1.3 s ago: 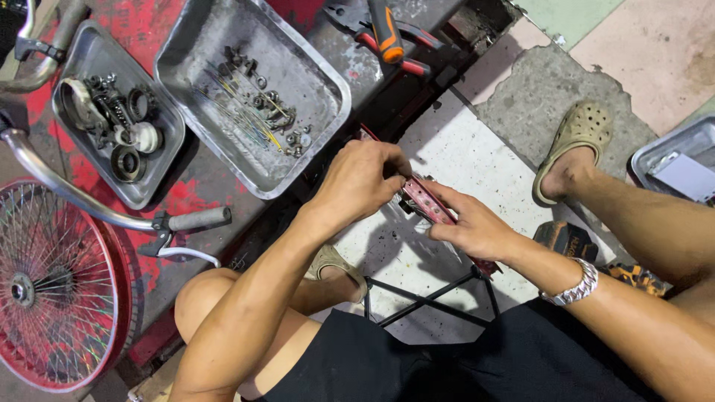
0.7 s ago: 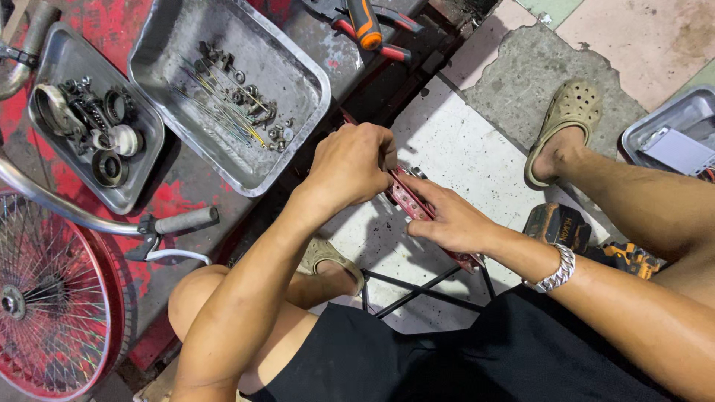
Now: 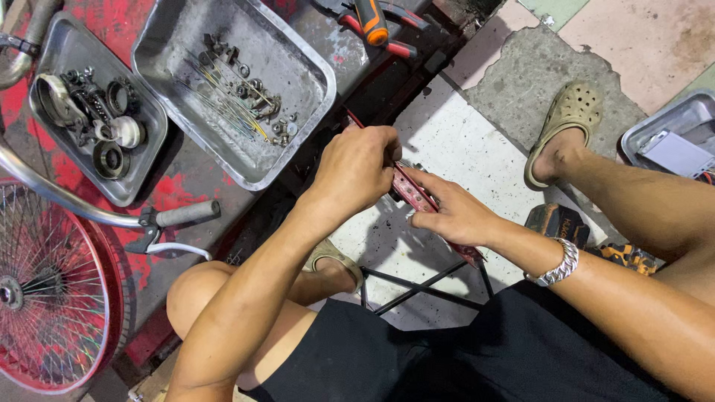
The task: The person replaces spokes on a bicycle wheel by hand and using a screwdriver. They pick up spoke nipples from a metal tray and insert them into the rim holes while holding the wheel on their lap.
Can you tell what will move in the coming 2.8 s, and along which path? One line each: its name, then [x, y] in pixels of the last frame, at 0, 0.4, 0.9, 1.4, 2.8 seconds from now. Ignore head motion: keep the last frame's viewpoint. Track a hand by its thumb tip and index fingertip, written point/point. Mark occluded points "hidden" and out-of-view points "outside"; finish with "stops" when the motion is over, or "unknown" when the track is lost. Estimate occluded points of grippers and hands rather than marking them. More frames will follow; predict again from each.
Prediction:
red spoked bicycle wheel without tire: [411, 192] [411, 193] [409, 192] [417, 196] [395, 204]
left hand: [385, 166]/[391, 158] [391, 172]/[388, 157] [387, 164]/[386, 153] [404, 168]/[396, 154] [401, 188]/[399, 182]
right hand: [414, 222]/[406, 166] [413, 222]/[402, 168] [404, 214]/[406, 159] [413, 182]/[407, 164] [403, 189]/[396, 179]

